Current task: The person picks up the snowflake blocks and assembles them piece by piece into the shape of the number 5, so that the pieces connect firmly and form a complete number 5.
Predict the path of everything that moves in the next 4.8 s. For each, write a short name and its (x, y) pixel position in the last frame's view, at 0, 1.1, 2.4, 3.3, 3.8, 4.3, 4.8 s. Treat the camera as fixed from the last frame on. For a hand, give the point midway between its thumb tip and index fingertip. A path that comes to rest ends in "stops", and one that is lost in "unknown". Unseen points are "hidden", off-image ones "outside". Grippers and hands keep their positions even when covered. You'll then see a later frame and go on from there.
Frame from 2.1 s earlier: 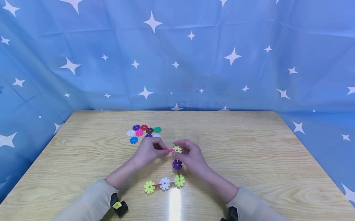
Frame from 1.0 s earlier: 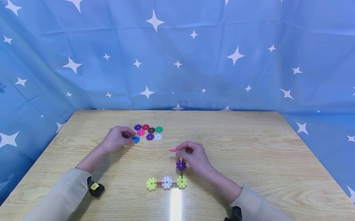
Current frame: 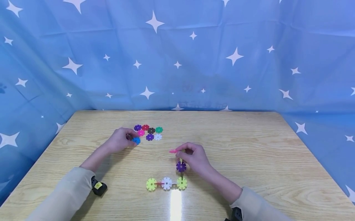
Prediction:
blue snowflake block: (136, 141) (149, 147) (167, 151) (167, 151) (168, 154) (168, 156) (169, 157)
left hand: (142, 141) (155, 145) (171, 150) (172, 150) (172, 153) (170, 155) (170, 156)
right hand: (181, 154) (181, 153) (180, 153) (179, 154) (179, 157) (174, 158) (173, 159)

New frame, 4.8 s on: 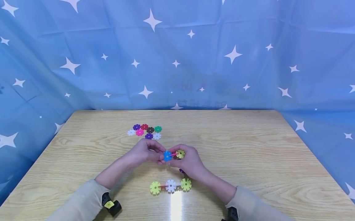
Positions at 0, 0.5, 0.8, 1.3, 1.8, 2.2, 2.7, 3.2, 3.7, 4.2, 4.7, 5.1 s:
white snowflake block: (131, 132) (131, 132) (131, 132) (132, 132) (135, 138) (146, 149) (159, 154) (159, 154) (160, 155) (161, 155) stops
left hand: (169, 155) (148, 138) (136, 129) (136, 132) (141, 140) (150, 148) (162, 155) (163, 154) (163, 155) (165, 156) (166, 157) (165, 159)

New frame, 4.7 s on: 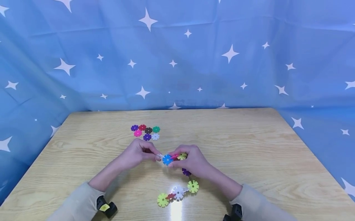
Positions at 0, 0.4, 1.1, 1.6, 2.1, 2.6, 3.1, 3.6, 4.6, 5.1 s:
multicolored snowflake block assembly: (186, 173) (187, 174) (186, 175) (186, 175) (192, 186) (196, 184) (197, 185) (198, 186) stops
blue snowflake block: (167, 160) (168, 162) (168, 161) (168, 160) (170, 161) (171, 162) (171, 164) (171, 165) stops
white snowflake block: (160, 156) (161, 158) (161, 158) (161, 156) (164, 158) (165, 157) (165, 158) (165, 160) stops
pink snowflake block: (138, 133) (138, 133) (138, 133) (138, 133) (138, 133) (138, 133) (138, 133) (139, 137) (138, 141) (138, 140)
left hand: (164, 158) (164, 160) (166, 159) (164, 158) (165, 158) (151, 147) (140, 134) (144, 137) (142, 142) (143, 143)

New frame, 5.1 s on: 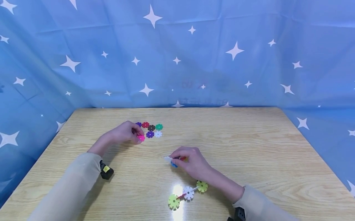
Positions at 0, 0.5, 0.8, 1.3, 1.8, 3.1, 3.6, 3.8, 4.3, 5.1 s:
blue snowflake block: (174, 165) (175, 163) (176, 162) (175, 161) (176, 162) (177, 161) (176, 160) (176, 159) (177, 158) (176, 161)
white snowflake block: (168, 159) (169, 158) (170, 156) (170, 155) stops
pink snowflake block: (141, 138) (140, 141) (142, 146) (151, 152) (162, 152) stops
left hand: (145, 140) (146, 143) (148, 149) (157, 152) (167, 151) (169, 150) stops
right hand: (174, 161) (175, 159) stops

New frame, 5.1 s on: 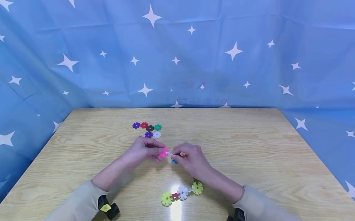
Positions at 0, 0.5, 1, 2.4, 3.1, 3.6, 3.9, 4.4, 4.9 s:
pink snowflake block: (163, 152) (165, 152) (165, 153) (164, 158) (163, 158) (166, 157) stops
purple snowflake block: (136, 125) (136, 125) (136, 125) (135, 128) (135, 135) (145, 145) (155, 148) (160, 154) (162, 153)
left hand: (168, 150) (168, 152) (167, 152) (141, 130) (142, 136) (150, 143) (158, 147) (164, 153) (166, 153)
right hand: (175, 157) (169, 154) (167, 155) (167, 160) (167, 159) (169, 158) stops

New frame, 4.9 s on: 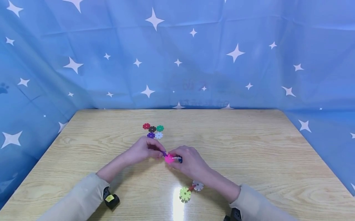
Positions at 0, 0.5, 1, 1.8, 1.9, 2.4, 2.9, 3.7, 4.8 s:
multicolored snowflake block assembly: (198, 185) (198, 186) (198, 188) (199, 186) (200, 187) (203, 157) (200, 149) stops
pink snowflake block: (169, 159) (169, 160) (168, 162) (168, 160) (169, 161) (174, 159) stops
purple snowflake block: (164, 153) (163, 154) (163, 156) (164, 155) (165, 156) (166, 159) stops
purple snowflake block: (151, 135) (151, 135) (151, 135) (151, 135) (151, 135) (151, 135) (151, 135) (152, 143) (154, 151)
left hand: (168, 154) (167, 156) (166, 158) (166, 155) (166, 156) (154, 140) (155, 136) (157, 144) (158, 151)

